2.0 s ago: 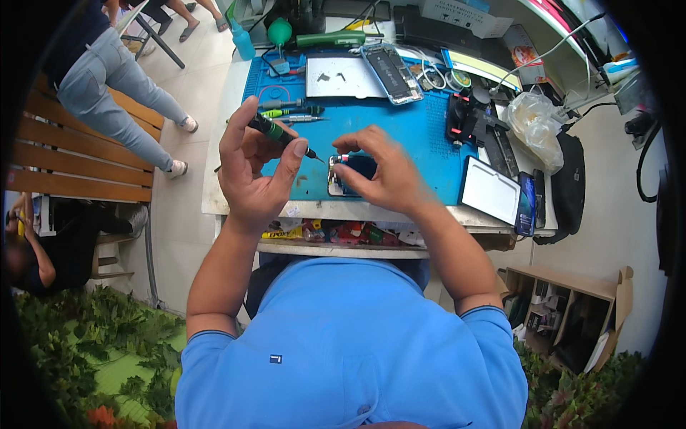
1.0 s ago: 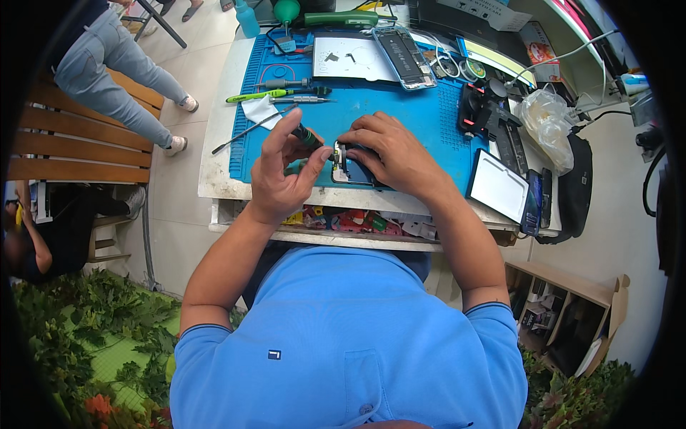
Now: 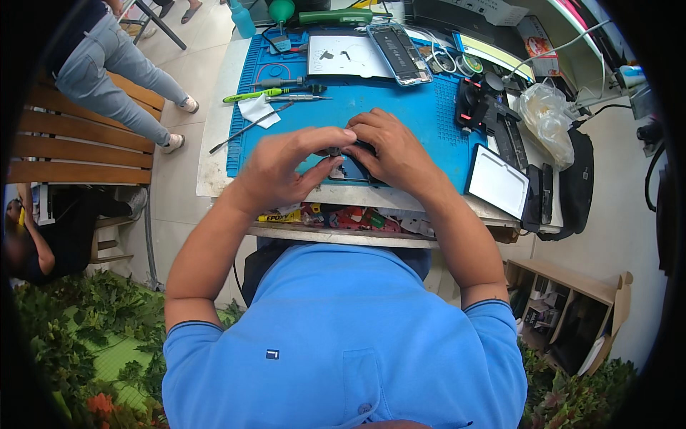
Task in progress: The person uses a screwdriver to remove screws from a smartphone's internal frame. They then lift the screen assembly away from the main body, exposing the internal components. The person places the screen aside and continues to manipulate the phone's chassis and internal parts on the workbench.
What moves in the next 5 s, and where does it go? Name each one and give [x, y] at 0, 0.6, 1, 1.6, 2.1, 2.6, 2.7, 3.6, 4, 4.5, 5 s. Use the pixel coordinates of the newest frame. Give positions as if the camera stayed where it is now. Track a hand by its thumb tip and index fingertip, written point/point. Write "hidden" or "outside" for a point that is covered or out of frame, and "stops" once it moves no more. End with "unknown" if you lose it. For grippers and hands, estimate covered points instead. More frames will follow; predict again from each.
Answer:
black and green precision screwdriver: [330, 151] hidden hidden [313, 135] [315, 134] [317, 133] [317, 134] [314, 141] [316, 137] [325, 142] [323, 145]
left hand: [340, 165]/[345, 135] [342, 155]/[349, 146] [343, 147]/[354, 125] [334, 144]/[344, 117] [335, 145]/[346, 115] [334, 144]/[348, 115] [336, 144]/[349, 116] [337, 148]/[336, 130] [335, 148]/[339, 125] [332, 151]/[348, 131] [326, 153]/[338, 136]
right hand: [347, 151]/[343, 141] [347, 150]/[346, 139] [348, 152]/[348, 144] [351, 164]/[341, 152] stops

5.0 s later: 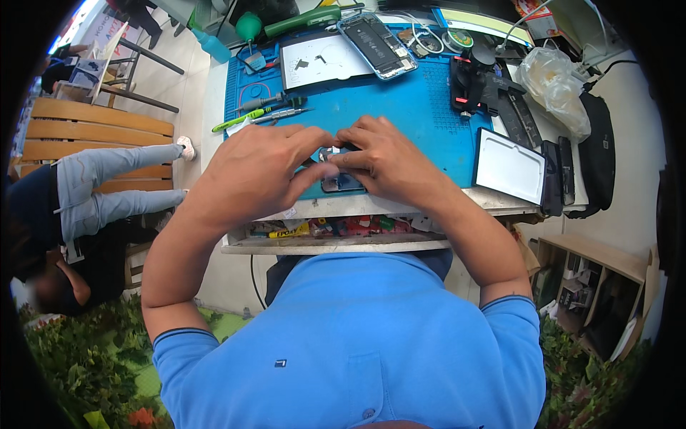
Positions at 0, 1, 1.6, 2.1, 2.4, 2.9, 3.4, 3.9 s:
black and green precision screwdriver: [308, 162] [270, 159] [284, 66] [304, 75] [302, 78] [277, 117] [282, 121] [284, 125]
left hand: [313, 170]/[322, 150] [279, 169]/[278, 134] [307, 76]/[292, 57] [323, 82]/[306, 64] [321, 84]/[304, 66] [299, 129]/[248, 86] [304, 136]/[255, 89] [307, 141]/[259, 92]

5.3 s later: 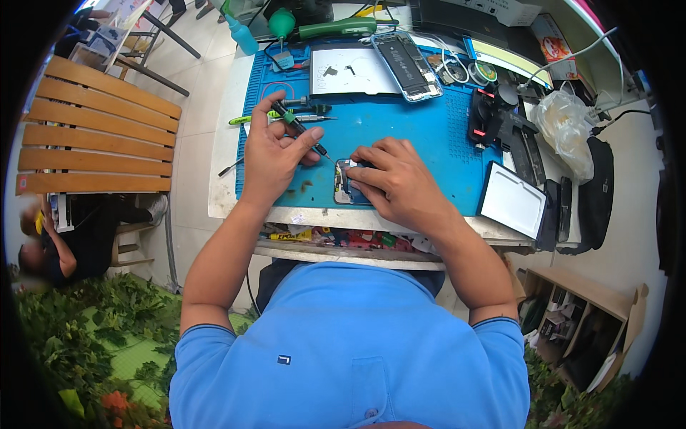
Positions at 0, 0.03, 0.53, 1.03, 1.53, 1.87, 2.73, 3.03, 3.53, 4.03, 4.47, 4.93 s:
black and green precision screwdriver: [297, 125] [297, 126] [297, 125] [292, 125] [290, 123] [290, 124] [301, 140] [301, 142] [289, 126] [292, 127] [289, 126] [286, 128]
left hand: [319, 131]/[286, 95] [320, 131]/[287, 95] [322, 130]/[287, 96] [316, 124]/[278, 94] [314, 123]/[274, 95] [315, 124]/[275, 96] [328, 152]/[290, 112] [328, 152]/[289, 113] [308, 134]/[276, 97] [313, 135]/[281, 97] [306, 132]/[275, 97] [302, 133]/[269, 99]

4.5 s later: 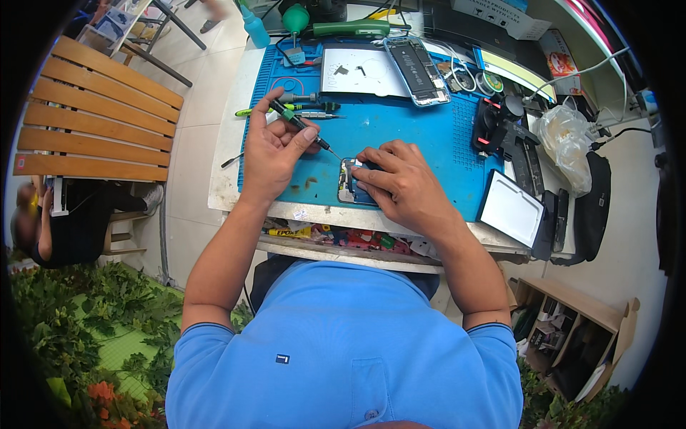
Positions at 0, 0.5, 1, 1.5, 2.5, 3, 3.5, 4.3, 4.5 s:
black and green precision screwdriver: [297, 122] [293, 124] [302, 129] [303, 128] [322, 148] [346, 150] [341, 141] [333, 127] [327, 117]
left hand: [313, 129]/[284, 92] [310, 130]/[278, 94] [319, 139]/[288, 97] [320, 140]/[291, 96] [340, 160]/[330, 120] [347, 160]/[355, 148] [346, 159]/[355, 145] [346, 137]/[364, 113] [344, 125]/[351, 63]

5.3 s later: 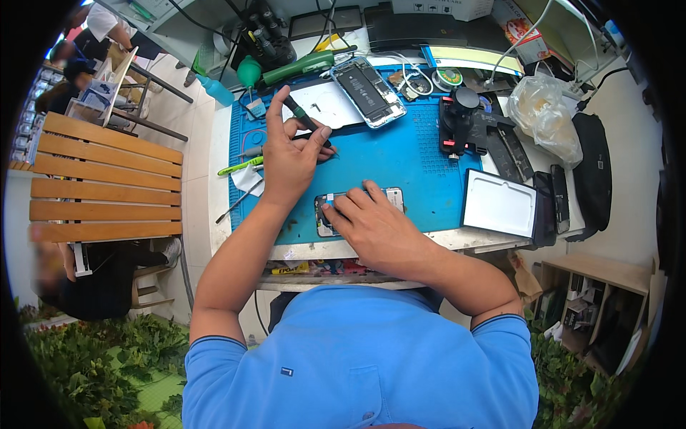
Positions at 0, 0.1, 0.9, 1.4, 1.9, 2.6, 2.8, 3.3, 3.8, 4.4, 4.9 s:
black and green precision screwdriver: [307, 120] [307, 120] [274, 162] [283, 164] [282, 164] [285, 164] [285, 164] [283, 167] [288, 180] [288, 180] [282, 165]
left hand: [326, 129]/[286, 90] [328, 131]/[288, 91] [295, 171]/[252, 133] [301, 176]/[262, 135] [302, 175]/[262, 136] [305, 172]/[267, 137] [305, 171]/[267, 136] [306, 178]/[262, 139] [312, 191]/[264, 154] [311, 192]/[265, 156] [303, 171]/[262, 136]

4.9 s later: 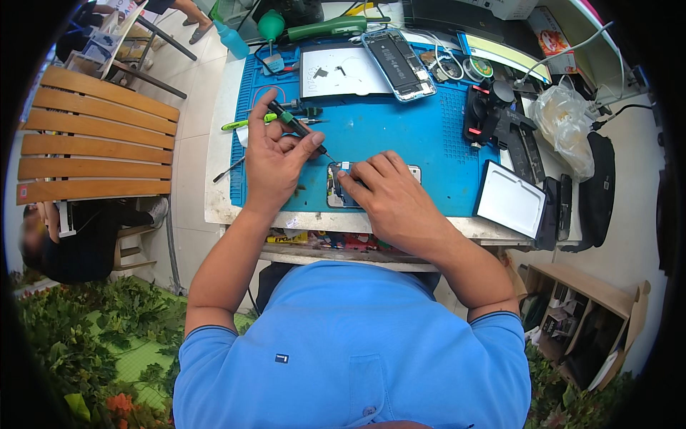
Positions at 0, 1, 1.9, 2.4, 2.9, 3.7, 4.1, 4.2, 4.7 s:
black and green precision screwdriver: [296, 125] [297, 126] [299, 133] [298, 122] [298, 123] [296, 119] [294, 120] [295, 120] [312, 118]
left hand: [318, 135]/[277, 92] [322, 136]/[281, 94] [318, 141]/[281, 98] [318, 123]/[287, 93] [319, 124]/[287, 93] [312, 119]/[281, 92] [310, 119]/[279, 92] [309, 120]/[279, 92] [320, 119]/[295, 81]
right hand: [369, 198]/[343, 172] [368, 198]/[343, 172] [364, 198]/[346, 171] [365, 199]/[345, 172] [366, 199]/[346, 171] [365, 199]/[347, 171] [365, 199]/[347, 171] [365, 198]/[347, 173] [368, 174]/[357, 155]

